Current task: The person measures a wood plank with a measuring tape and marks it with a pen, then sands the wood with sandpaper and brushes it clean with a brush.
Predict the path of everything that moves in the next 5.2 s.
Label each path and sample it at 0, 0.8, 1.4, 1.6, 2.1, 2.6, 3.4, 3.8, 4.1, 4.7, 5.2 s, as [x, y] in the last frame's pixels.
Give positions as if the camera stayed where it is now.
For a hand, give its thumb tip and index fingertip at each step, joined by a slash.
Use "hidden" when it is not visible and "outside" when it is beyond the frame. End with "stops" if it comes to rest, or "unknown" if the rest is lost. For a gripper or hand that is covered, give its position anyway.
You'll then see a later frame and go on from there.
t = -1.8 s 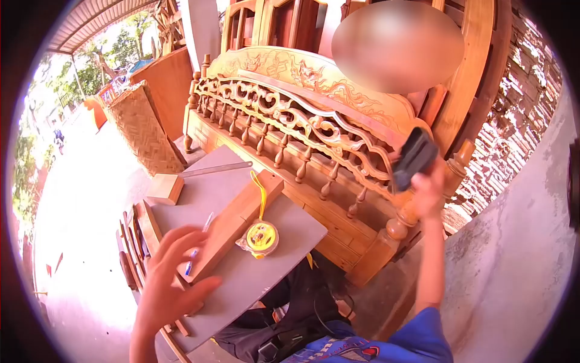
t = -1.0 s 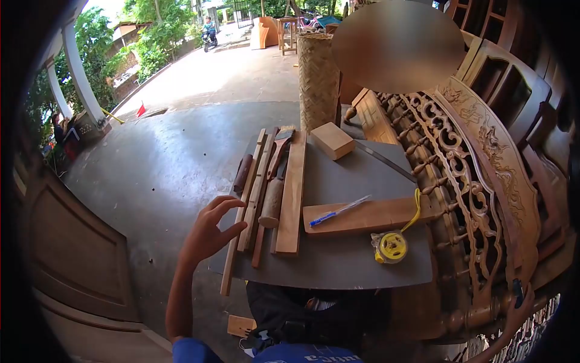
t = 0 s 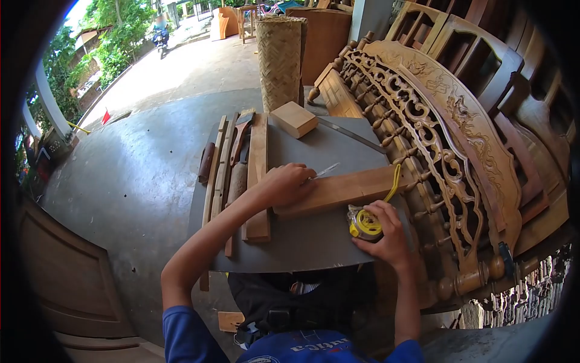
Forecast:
yellow tape measure: [366, 223] [401, 208] [363, 211] [409, 201] [435, 193] [433, 194] [433, 198] [433, 198] [432, 198] [432, 197] [429, 193]
left hand: [313, 185]/[310, 178] [337, 213]/[343, 179] [329, 203]/[330, 204] [299, 192]/[297, 191] [269, 188]/[271, 184] [271, 193]/[271, 187] [272, 195]/[277, 187] [272, 195]/[275, 187] [269, 193]/[273, 187] [270, 191]/[272, 185] [273, 193]/[278, 187]
right hand: [357, 240]/[368, 208] [431, 215]/[409, 190] [350, 227]/[363, 199] [403, 212]/[409, 190] [435, 195]/[437, 187] [434, 195]/[434, 187] [433, 193]/[434, 193] [434, 192]/[435, 193] [432, 192]/[433, 190] [432, 193]/[434, 184] [433, 181]/[434, 181]

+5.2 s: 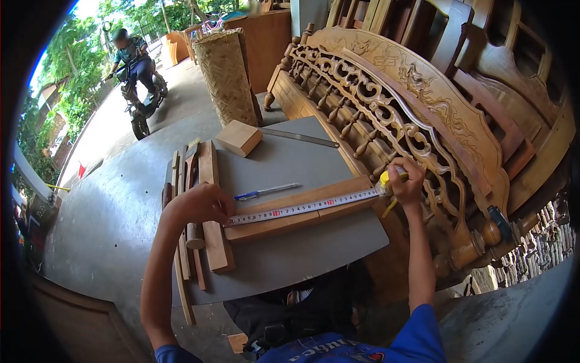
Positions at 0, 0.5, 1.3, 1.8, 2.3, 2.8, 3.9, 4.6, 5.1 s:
yellow tape measure: [391, 180] [380, 164] [379, 163] [378, 163] [381, 160] [393, 157] [303, 258] [298, 244] [318, 159]
wide wooden plank: [301, 210] [301, 210] [301, 210] [301, 210] [301, 210] [301, 210] [301, 210] [301, 210] [288, 213]
left hand: [225, 222]/[229, 215] [227, 221]/[230, 214] [225, 223]/[225, 218] [226, 222]/[230, 216] [226, 224]/[225, 219] [212, 196]/[213, 193] [269, 203]/[271, 199] [269, 203]/[270, 200] [281, 229]/[265, 198]
right hand: [392, 167]/[394, 165] [380, 149]/[381, 148] [380, 149]/[380, 148] [379, 151]/[380, 148] [381, 164]/[376, 146] [388, 167]/[391, 142] [283, 272]/[297, 237] [280, 256]/[296, 225] [313, 159]/[323, 135]

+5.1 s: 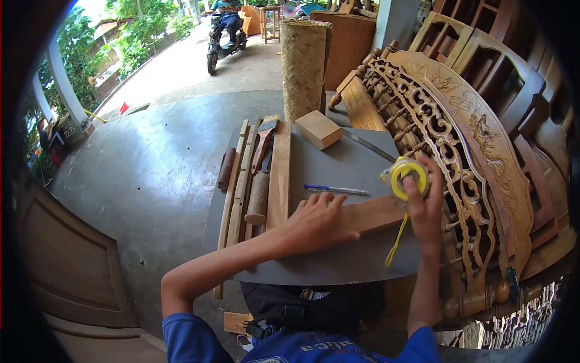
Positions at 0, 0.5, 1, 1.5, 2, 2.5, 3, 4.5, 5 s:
yellow tape measure: [408, 179] [351, 161] stops
wide wooden plank: [358, 218] [357, 220] [357, 220] [357, 220] [357, 220] [344, 220] [353, 196] stops
dark red sandpaper: [227, 169] [227, 169] [227, 166] [332, 204] [427, 183] [387, 177] [412, 166] [379, 184] [391, 173]
left hand: [349, 231]/[341, 197] [343, 240]/[344, 201] [230, 175]/[222, 167] [337, 239]/[337, 211] [357, 202]/[350, 197] [320, 243]/[317, 208] [332, 222]/[321, 191] [348, 219]/[341, 193] [351, 219]/[345, 192]
right hand: [409, 178]/[418, 160] [353, 156]/[358, 152] [350, 155]/[354, 147] [341, 198]/[335, 175] [428, 183]/[431, 168] [382, 190]/[393, 186] [405, 187]/[410, 184] [378, 184]/[376, 158] [384, 177]/[386, 153]

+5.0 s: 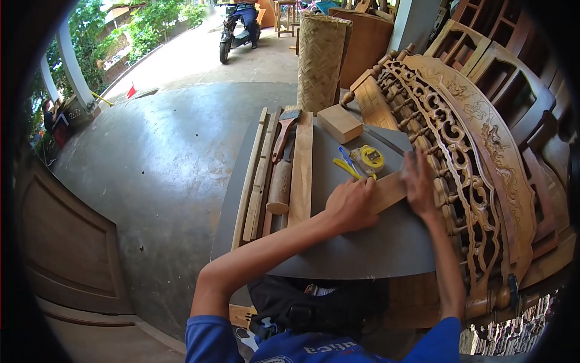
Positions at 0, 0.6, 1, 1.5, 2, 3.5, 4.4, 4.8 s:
wide wooden plank: [381, 194] [391, 191] [390, 186] [398, 184] [398, 212] [393, 193] stops
dark red sandpaper: [411, 172] [407, 172] [392, 188] [415, 168] [424, 183] [423, 172] [419, 169] [415, 179]
left hand: [372, 215]/[368, 187] [374, 215]/[369, 187] [377, 213]/[365, 188] [384, 210]/[370, 188] [389, 228]/[374, 210] [373, 203]/[367, 196] [374, 207]/[367, 199] [366, 203]/[365, 191]
right hand: [404, 175]/[407, 153] [404, 180]/[406, 157] [387, 193]/[389, 163] [408, 178]/[415, 147] [420, 194]/[426, 165] [415, 171]/[423, 153] [421, 171]/[422, 149] [418, 182]/[418, 160]

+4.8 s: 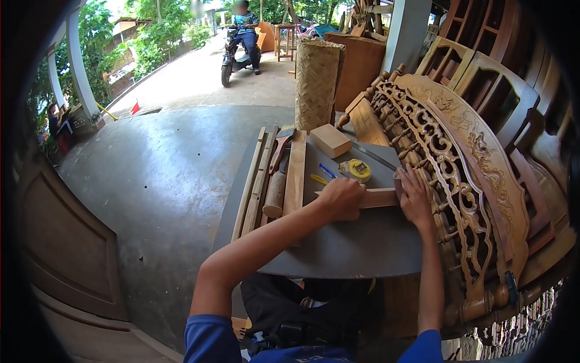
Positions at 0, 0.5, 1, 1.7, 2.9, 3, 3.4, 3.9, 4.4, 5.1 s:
dark red sandpaper: [400, 186] [411, 195] [388, 197] [411, 187] [412, 173] [391, 184] [390, 182] [393, 187] [412, 172] [394, 195]
left hand: [353, 208]/[352, 197] [368, 223]/[353, 195] [365, 220]/[352, 193] [367, 221]/[351, 196] [369, 206]/[352, 200] [369, 204]/[351, 198] [364, 215]/[342, 198] [356, 209]/[350, 189] [362, 202]/[350, 178] [358, 199]/[347, 175]
right hand: [402, 188]/[401, 168] [411, 197]/[415, 179] [395, 203]/[393, 182] [404, 192]/[407, 175] [407, 173]/[415, 156] [398, 180]/[401, 161] [394, 188]/[391, 166] [397, 192]/[399, 170] [410, 166]/[412, 161] [397, 191]/[400, 177]

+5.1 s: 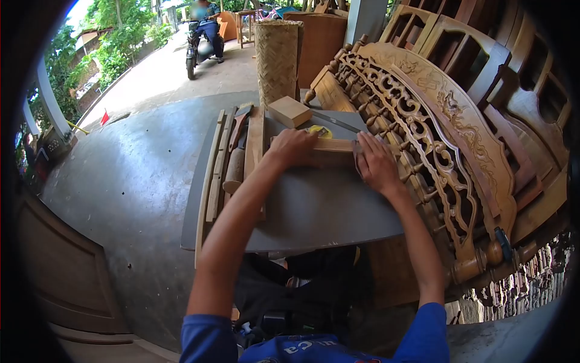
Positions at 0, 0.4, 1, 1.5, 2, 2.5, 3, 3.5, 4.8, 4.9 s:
dark red sandpaper: [359, 156] [328, 148] [318, 150] [319, 148] [321, 148] [322, 142] [347, 145] [357, 154] [358, 144] [345, 146]
left hand: [321, 165]/[307, 142] [318, 165]/[302, 142] [280, 82]/[276, 56] unknown
right hand: [361, 151]/[364, 138] [332, 143]/[331, 133] [318, 142]/[320, 130] [318, 142]/[320, 128] [329, 139]/[322, 127] [330, 137]/[331, 116] [367, 123]/[362, 121] [390, 139]/[381, 143] [388, 136]/[379, 139] [387, 134]/[377, 138]

